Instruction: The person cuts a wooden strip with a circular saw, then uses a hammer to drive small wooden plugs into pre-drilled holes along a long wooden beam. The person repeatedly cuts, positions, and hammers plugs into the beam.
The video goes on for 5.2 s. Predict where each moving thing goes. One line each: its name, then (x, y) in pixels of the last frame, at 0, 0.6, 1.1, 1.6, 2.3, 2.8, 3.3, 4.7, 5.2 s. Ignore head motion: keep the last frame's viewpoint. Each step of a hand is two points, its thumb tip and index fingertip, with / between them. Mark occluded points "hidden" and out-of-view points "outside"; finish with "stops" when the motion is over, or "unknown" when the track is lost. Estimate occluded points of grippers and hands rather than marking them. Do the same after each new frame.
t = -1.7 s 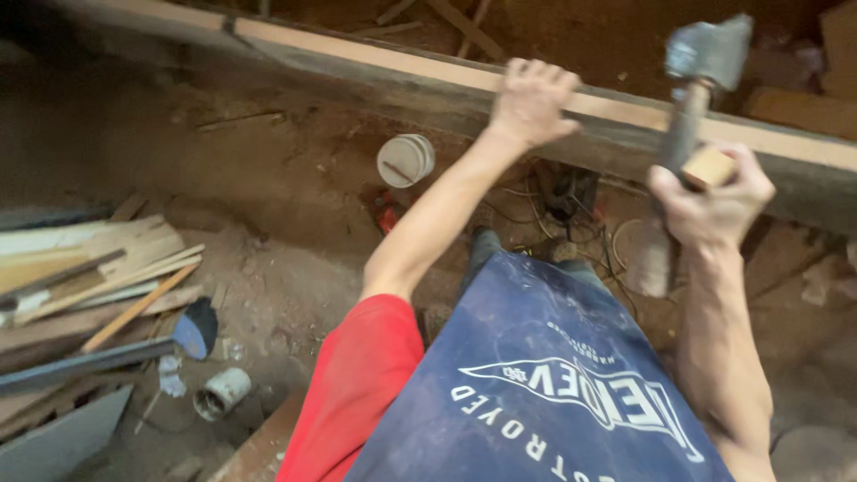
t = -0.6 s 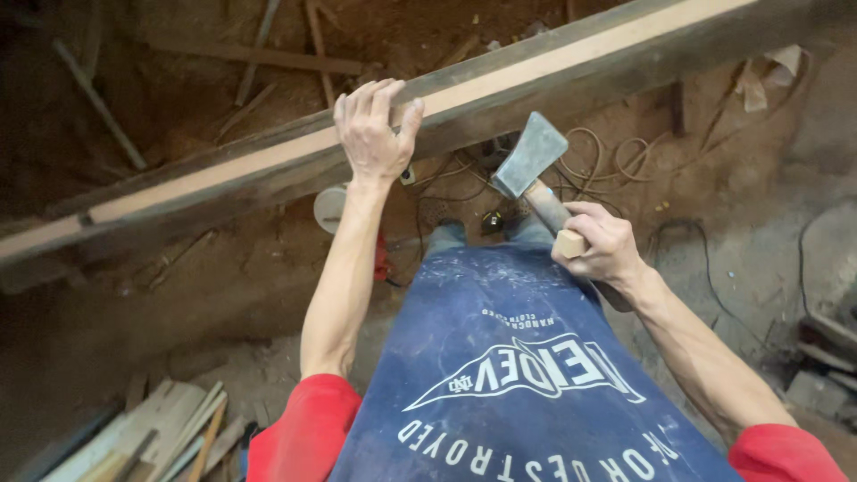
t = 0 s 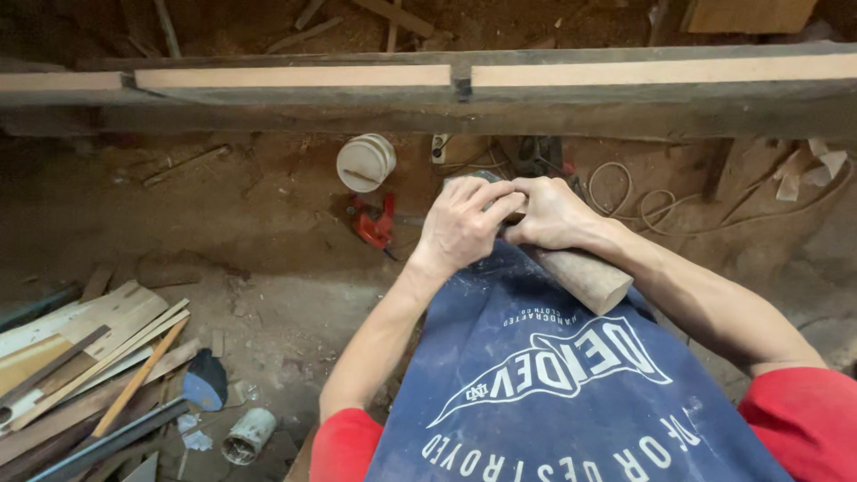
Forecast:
hatchet with wooden handle: (536, 241) (552, 224) (552, 160) (502, 92) (475, 81) (478, 83) (474, 82) (477, 73) (526, 68)
small wooden plug block: (516, 212) (457, 69) (462, 70) (463, 79) (457, 69) (448, 75) (450, 76) (453, 70) (442, 28)
left hand: (500, 216)/(520, 193) (453, 85)/(442, 57) (447, 88)/(447, 53) (450, 94)/(448, 60) (447, 81)/(451, 44) (449, 82)/(446, 49) (443, 77)/(448, 49) (462, 85)/(452, 50) (457, 45)/(440, 21)
right hand: (508, 235)/(507, 205) (558, 260)/(543, 227) (540, 201)/(564, 160) (504, 137)/(548, 96) (509, 130)/(515, 72) (500, 123)/(506, 69) (498, 125)/(505, 70) (497, 119)/(510, 69) (522, 104)/(557, 57)

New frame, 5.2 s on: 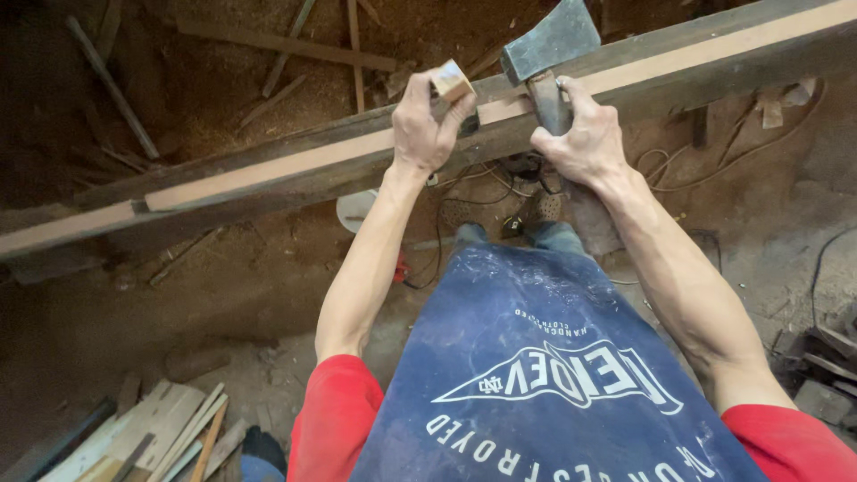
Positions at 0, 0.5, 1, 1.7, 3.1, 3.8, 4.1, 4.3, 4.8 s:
hatchet with wooden handle: (549, 102) (572, 132) (574, 211) (600, 273) (458, 221) (448, 210) stops
small wooden plug block: (451, 82) (409, 71) (350, 125) (423, 272) (389, 287) (408, 256) (391, 247) (398, 253) (405, 331)
white plastic glue bucket: (359, 210) (359, 210) (359, 210) (359, 210) (359, 210) (359, 210) (362, 201) (359, 207) (331, 302)
round white bucket lid: (355, 213) (355, 213) (355, 213) (355, 213) (355, 213) (355, 213) (355, 213) (357, 216) (328, 318)
thin wooden glue stick: (362, 220) (362, 220) (362, 220) (362, 220) (362, 220) (378, 191) (385, 178) (370, 178) (320, 314)
left hand: (471, 95)/(446, 76) (420, 82)/(410, 70) (359, 141)/(345, 119) (419, 284)/(406, 263) (386, 293)/(392, 291) (403, 261)/(408, 257) (390, 254)/(393, 250) (397, 258)/(401, 255) (398, 335)/(403, 328)
right hand: (541, 129)/(563, 75) (556, 159)/(577, 103) (563, 238)/(571, 193) (613, 309)/(601, 271) (454, 230)/(448, 219) (389, 189)/(392, 188) (391, 175)/(395, 178) (382, 182)/(389, 179) (353, 305)/(353, 299)

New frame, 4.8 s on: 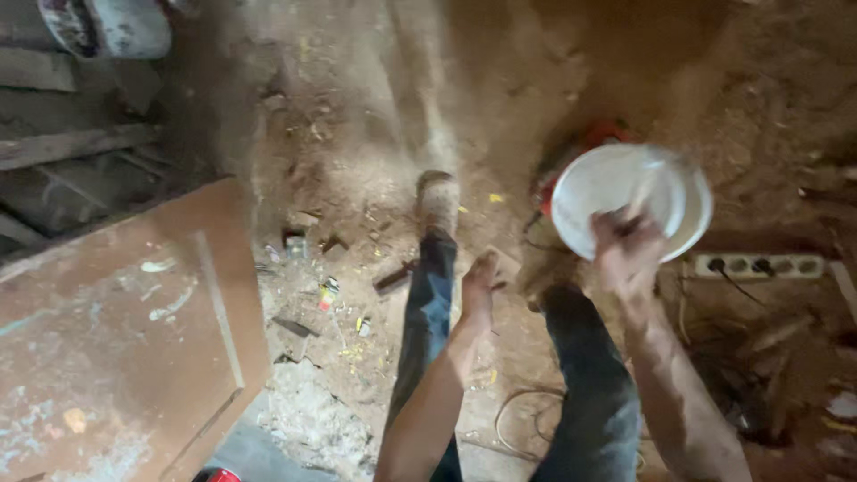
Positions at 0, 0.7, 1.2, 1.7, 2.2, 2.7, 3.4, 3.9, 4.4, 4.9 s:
small wooden plug block: (499, 264) (320, 135) (297, 164) (298, 158) (309, 135) (201, 245) hidden hidden hidden outside
white plastic glue bucket: (649, 201) (329, 99) (347, 94) stops
round white bucket lid: (616, 202) (324, 106) (275, 130) (286, 122) (312, 98) stops
thin wooden glue stick: (643, 191) (304, 72) (289, 111) (334, 95) (307, 120) (136, 300) hidden hidden hidden hidden
left hand: (495, 257)/(498, 253) (314, 125)/(319, 131) (279, 159)/(302, 160) (282, 154)/(298, 149) (305, 140)/(308, 130) (205, 267)/(189, 230) unknown
right hand: (602, 220)/(612, 216) (338, 106)/(340, 111) (349, 122)/(349, 109) (369, 101)/(380, 103) (362, 138)/(360, 137) (278, 284)/(259, 267) unknown

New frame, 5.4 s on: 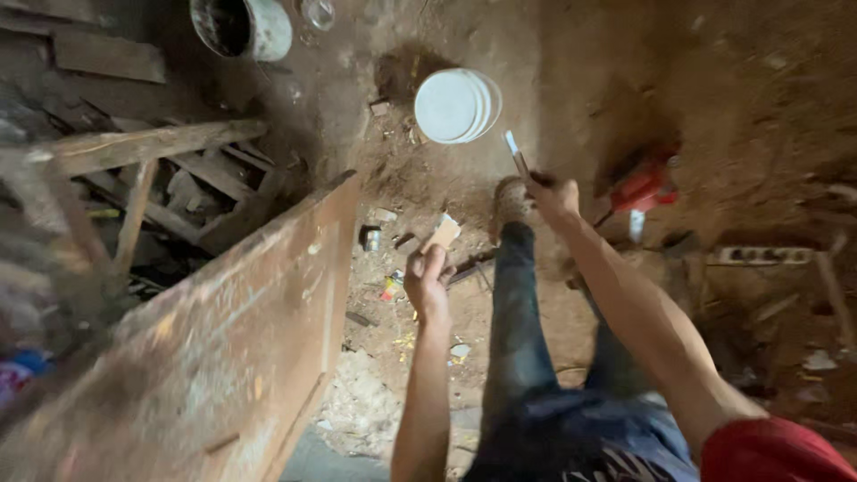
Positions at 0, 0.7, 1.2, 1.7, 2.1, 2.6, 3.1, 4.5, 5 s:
hatchet with wooden handle: (688, 261) (688, 261) (688, 261) (670, 264) (657, 343) outside outside outside outside
small wooden plug block: (442, 236) (488, 195) (645, 249) (651, 265) (752, 345) outside outside outside outside
thin wooden glue stick: (518, 159) (472, 112) (472, 112) (472, 112) (472, 112) (472, 112) hidden hidden hidden
left hand: (435, 248)/(431, 241) (485, 203)/(478, 203) (639, 257)/(630, 247) (648, 273)/(642, 260) (749, 352)/(752, 332) outside outside outside outside
right hand: (527, 178)/(528, 174) (518, 151)/(528, 145) (644, 279)/(653, 277) (652, 270)/(667, 260) (635, 338)/(625, 337) outside outside outside outside

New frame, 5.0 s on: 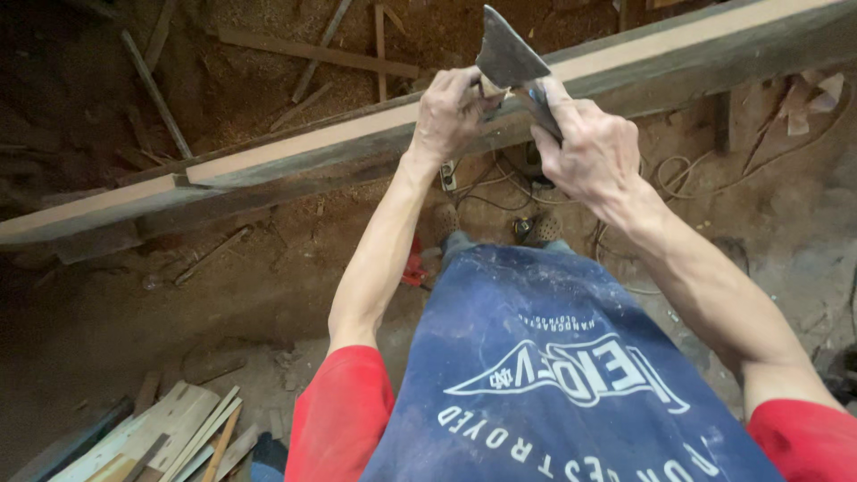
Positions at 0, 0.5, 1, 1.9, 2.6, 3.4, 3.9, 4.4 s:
hatchet with wooden handle: (530, 96) (547, 82) (564, 97) (570, 94) (519, 119) (526, 115) (573, 131) (542, 111)
small wooden plug block: (490, 88) (488, 86) (483, 81) (482, 80) (473, 110) (485, 117) (498, 129) (480, 81)
long notched wooden plank: (502, 104) (502, 104) (502, 104) (502, 104) (502, 104) (502, 104) (525, 127) (505, 106)
left hand: (480, 102)/(482, 71) (493, 104)/(481, 74) (492, 99)/(479, 79) (495, 99)/(477, 74) (485, 104)/(476, 78) (476, 112)/(475, 81) (506, 137)/(491, 113) (488, 111)/(480, 76)
right hand: (537, 136)/(545, 77) (547, 123)/(564, 76) (540, 124)/(556, 106) (539, 124)/(558, 120) (517, 130)/(533, 119) (524, 139)/(534, 111) (563, 151)/(575, 125) (534, 125)/(546, 108)

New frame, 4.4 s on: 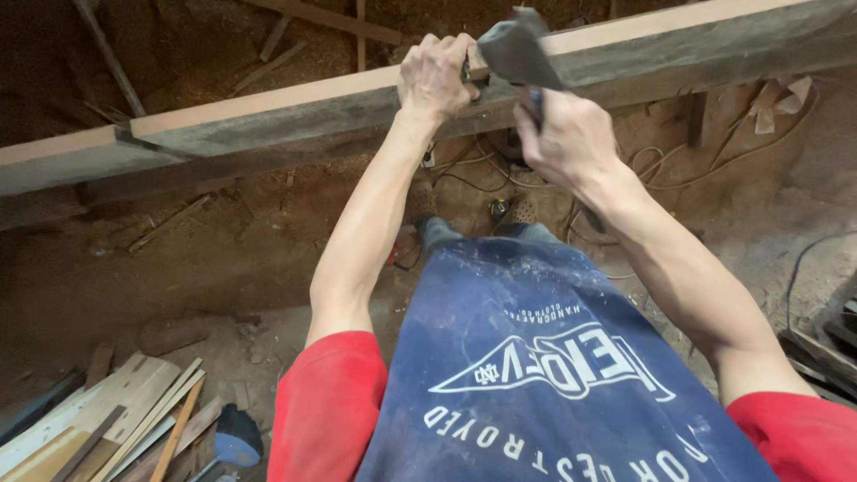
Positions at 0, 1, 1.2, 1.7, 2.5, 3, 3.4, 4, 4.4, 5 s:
hatchet with wooden handle: (533, 94) (566, 109) (556, 94) (539, 81) (516, 103) (525, 87) (528, 88) (505, 101) (507, 93) (504, 126)
small wooden plug block: (475, 62) (475, 80) stops
long notched wooden plank: (493, 83) (509, 113) (502, 121) (499, 114) (500, 98) (503, 90) (500, 88) (490, 93) (492, 87) (499, 89)
left hand: (475, 88)/(468, 48) (441, 131)/(442, 112) (448, 146)/(445, 133) (452, 140)/(449, 131) (479, 102)/(465, 80) (480, 104)/(459, 81) (470, 98)/(454, 75) (472, 101)/(465, 79) (471, 89)/(467, 61) (449, 78)/(464, 66)
right hand: (524, 109)/(538, 91) (558, 132)/(565, 95) (549, 119)/(554, 68) (534, 101)/(540, 45) (512, 124)/(527, 83) (521, 117)/(537, 73) (521, 116)/(536, 75) (505, 132)/(519, 83) (506, 121)/(516, 73) (504, 136)/(518, 105)

